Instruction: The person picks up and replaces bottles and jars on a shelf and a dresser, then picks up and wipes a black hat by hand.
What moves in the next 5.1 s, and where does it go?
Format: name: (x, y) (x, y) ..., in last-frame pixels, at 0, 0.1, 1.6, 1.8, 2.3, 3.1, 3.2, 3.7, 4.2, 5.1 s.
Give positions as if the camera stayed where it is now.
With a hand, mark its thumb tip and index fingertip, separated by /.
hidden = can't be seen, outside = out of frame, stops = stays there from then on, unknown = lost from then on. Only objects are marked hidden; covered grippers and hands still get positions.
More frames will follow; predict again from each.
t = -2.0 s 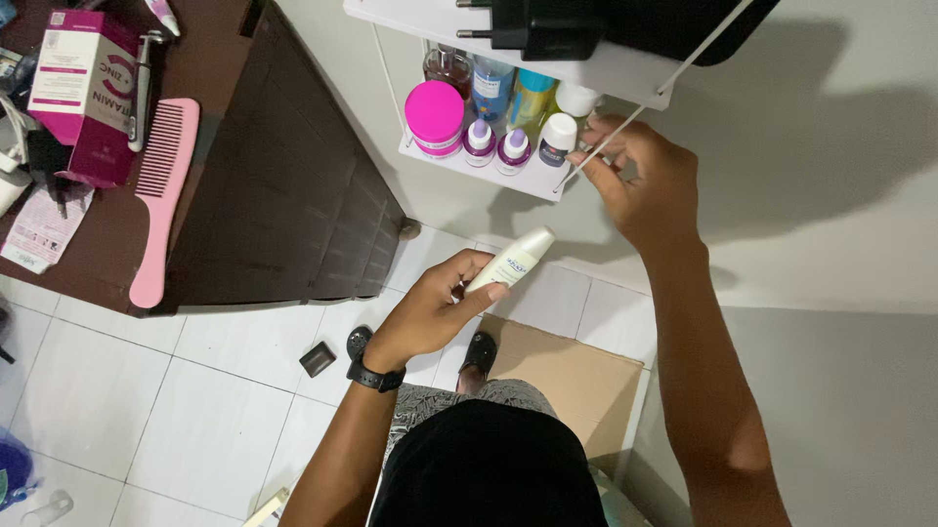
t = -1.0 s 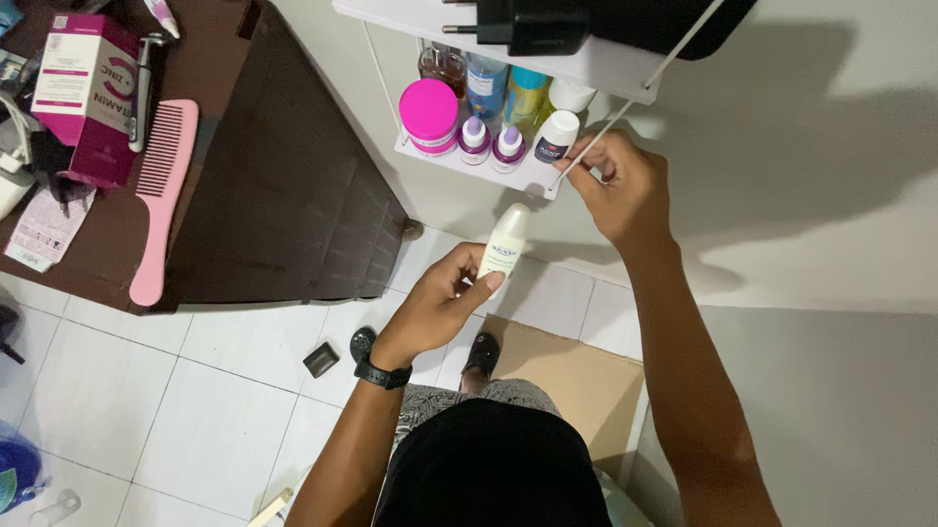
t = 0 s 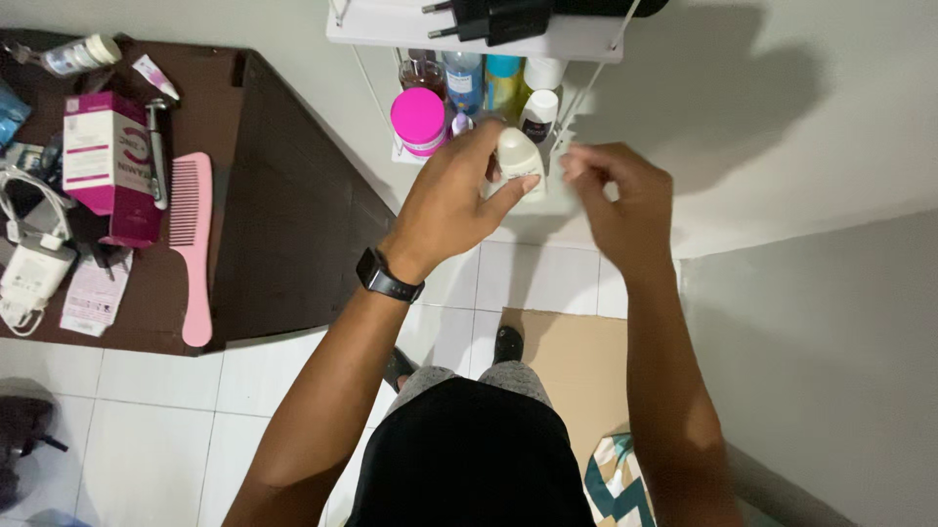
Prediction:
cream roll-on bottle: (519, 161) (517, 156) (526, 213) (528, 188) (543, 123) (547, 131) (547, 130) (550, 126) (551, 130) (550, 137)
left hand: (534, 180)/(515, 149) (536, 181)/(514, 154) (536, 230)/(524, 194) (545, 203)/(529, 159) (554, 143)/(544, 100) (558, 147)/(549, 100) (555, 150)/(548, 103) (551, 141)/(549, 92) (552, 142)/(559, 92) (540, 147)/(548, 103)
right hand: (565, 168)/(563, 152) (586, 150)/(589, 138) (549, 152)/(561, 142) (583, 145)/(587, 138) (593, 154)/(596, 146) (588, 154)/(589, 150) (587, 154)/(588, 148) (562, 169)/(574, 132) (537, 178)/(558, 155) (534, 178)/(566, 166)

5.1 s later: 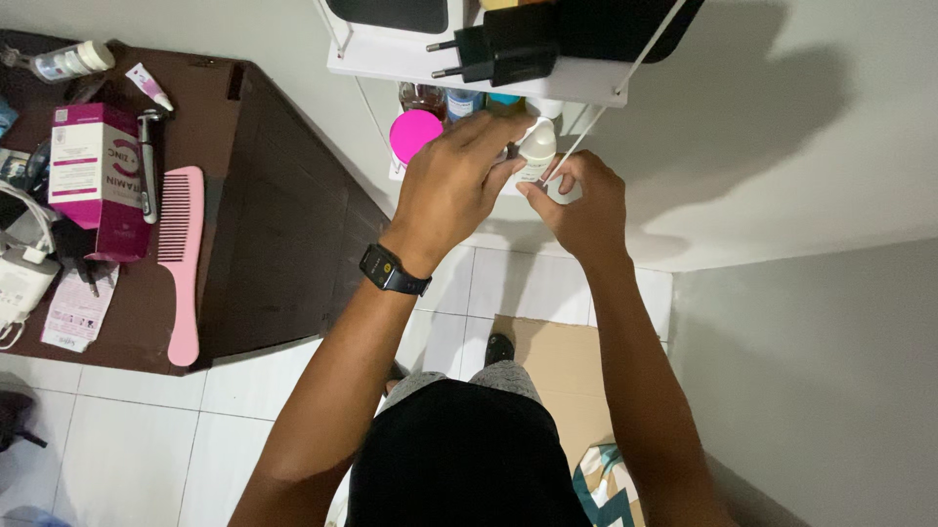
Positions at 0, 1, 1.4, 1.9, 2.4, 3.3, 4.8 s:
cream roll-on bottle: (535, 151) (537, 155) (537, 155) (544, 147) (540, 148) (496, 285) (487, 264)
left hand: (523, 163)/(531, 120) (508, 227)/(501, 195) (487, 181)/(504, 150) (508, 138)/(539, 115) (540, 158)/(549, 120) (497, 229)/(506, 180) (474, 188)/(482, 195)
right hand: (521, 188)/(552, 179) (523, 188)/(555, 180) (558, 189)/(575, 153) (535, 174)/(573, 124) (539, 172)/(571, 123) (632, 188)/(638, 172) (487, 171)/(487, 148)

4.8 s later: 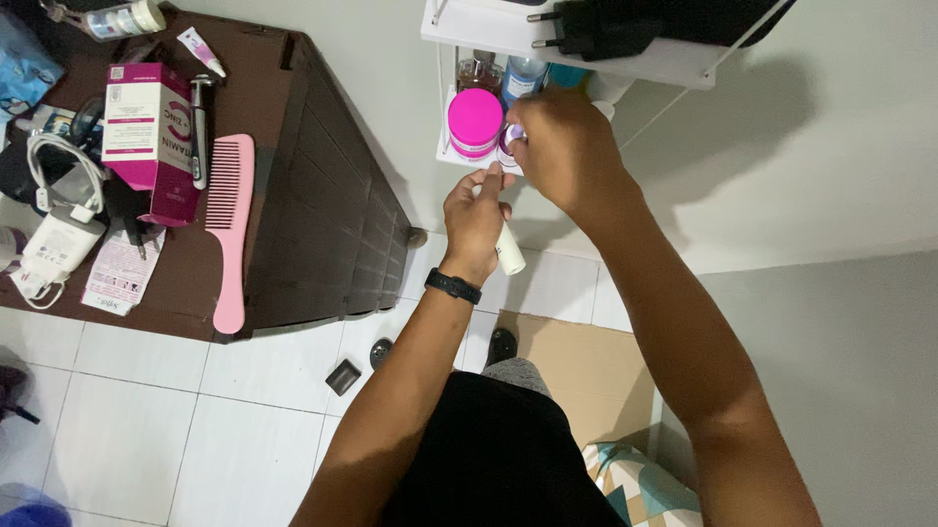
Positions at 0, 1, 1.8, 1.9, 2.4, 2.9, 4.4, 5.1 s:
white roll-on bottle with dark label: (583, 116) (583, 116) (583, 116) (583, 116) (583, 116) (583, 116) (611, 135) (720, 180)
left hand: (497, 166)/(503, 174) (496, 164)/(500, 171) (497, 162)/(501, 170) (495, 165)/(497, 172) (496, 161)/(499, 166) (500, 172)/(504, 170) (512, 171)/(515, 173) (515, 172)/(519, 176)
right hand: (515, 146)/(516, 122) (560, 133)/(543, 118) (556, 136)/(542, 118) (554, 133)/(542, 116) (561, 140)/(549, 113) (632, 119)/(629, 105) (626, 148)/(634, 108) (731, 191)/(772, 161)

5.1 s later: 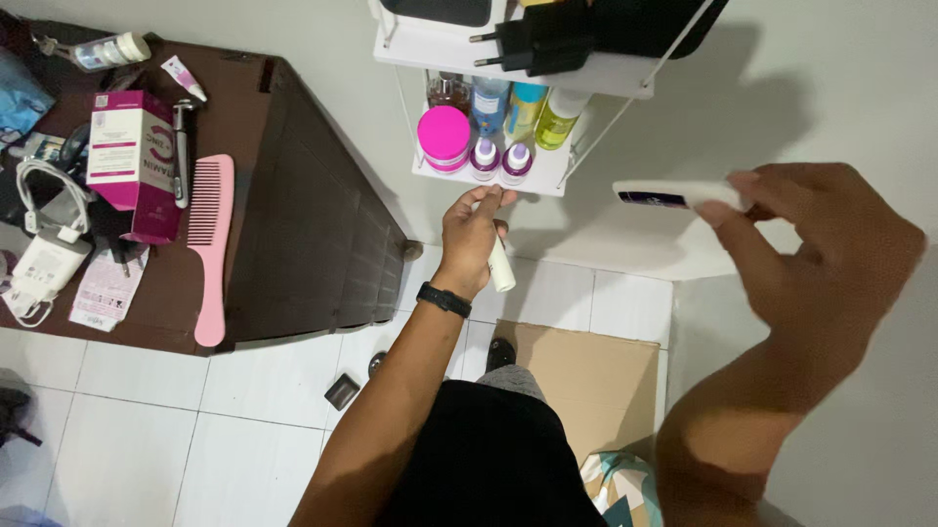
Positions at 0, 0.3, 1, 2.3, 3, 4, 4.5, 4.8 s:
cream roll-on bottle: (498, 262) (503, 262) (505, 267) (507, 267) (505, 269) (542, 191) (550, 124) (542, 114)
white roll-on bottle with dark label: (677, 195) (542, 152) (502, 133) stops
left hand: (498, 188)/(503, 192) (502, 189)/(507, 194) (506, 192)/(512, 197) (508, 193)/(514, 195) (505, 195)/(512, 197) (548, 187)/(542, 136) (556, 140)/(551, 90) (545, 131)/(550, 70)
right hand: (695, 205)/(731, 175) (571, 172)/(581, 148) (515, 129)/(519, 109) (525, 134)/(522, 124) (527, 139)/(523, 132) (554, 223)/(556, 178) (633, 151)/(636, 132) (566, 171)/(595, 78)

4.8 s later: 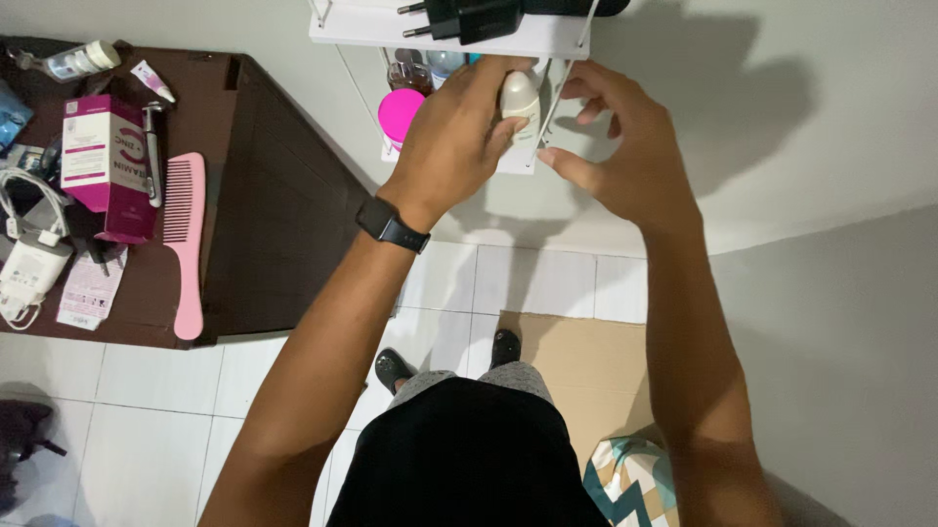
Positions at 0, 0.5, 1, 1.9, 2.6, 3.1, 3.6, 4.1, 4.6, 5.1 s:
cream roll-on bottle: (519, 105) (526, 119) (529, 125) (534, 129) (537, 128) (535, 135) (531, 165) stops
left hand: (524, 122)/(524, 61) (516, 119)/(545, 79) (518, 126)/(539, 89) (529, 130)/(543, 100) (521, 136)/(539, 94) (505, 156)/(522, 108) (470, 213)/(478, 181) (218, 313)/(213, 296) (53, 376)/(25, 360) (47, 350)/(15, 328)
right hand: (546, 162)/(570, 69) (515, 154)/(550, 85) (515, 154)/(553, 94) (519, 159)/(557, 105) (521, 161)/(561, 109) (531, 174)/(576, 115) (579, 189)/(614, 192) (355, 258)/(357, 262) (140, 289)/(90, 277) (109, 285)/(60, 249)

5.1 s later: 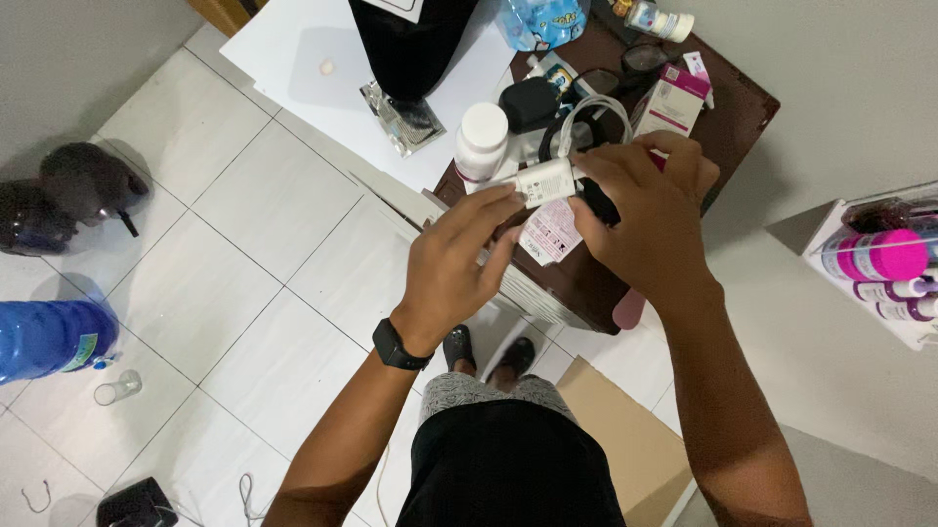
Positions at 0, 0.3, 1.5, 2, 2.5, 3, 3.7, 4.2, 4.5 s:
white vitamin bottle with magenta label: (481, 143) (481, 143) (569, 117) (677, 78) (748, 154) (696, 161) (713, 154) (729, 148) hidden
flat white box with red print: (399, 7) (399, 7) (399, 7) (399, 7) (507, 118) (474, 22) (456, 94) (517, 115) (552, 127)
black hat: (410, 41) (410, 41) (410, 41) (410, 41) (410, 41) (410, 41) (597, 98) (548, 124) (427, 96)
left hand: (516, 234)/(515, 205) (501, 187)/(442, 131) (581, 158)/(557, 77) (516, 76)/(500, 41) (466, 160)/(494, 68) (438, 58)/(450, 51) (416, 91)/(411, 56) (502, 136)/(496, 38) (407, 93)/(432, 71)
right hand: (573, 206)/(580, 160) (574, 184)/(578, 150) (596, 122)/(586, 63) (686, 107)/(722, 45) (746, 167)/(776, 130) (688, 173)/(729, 119) (680, 144)/(680, 145) (661, 156)/(679, 139) (650, 130)/(693, 68)

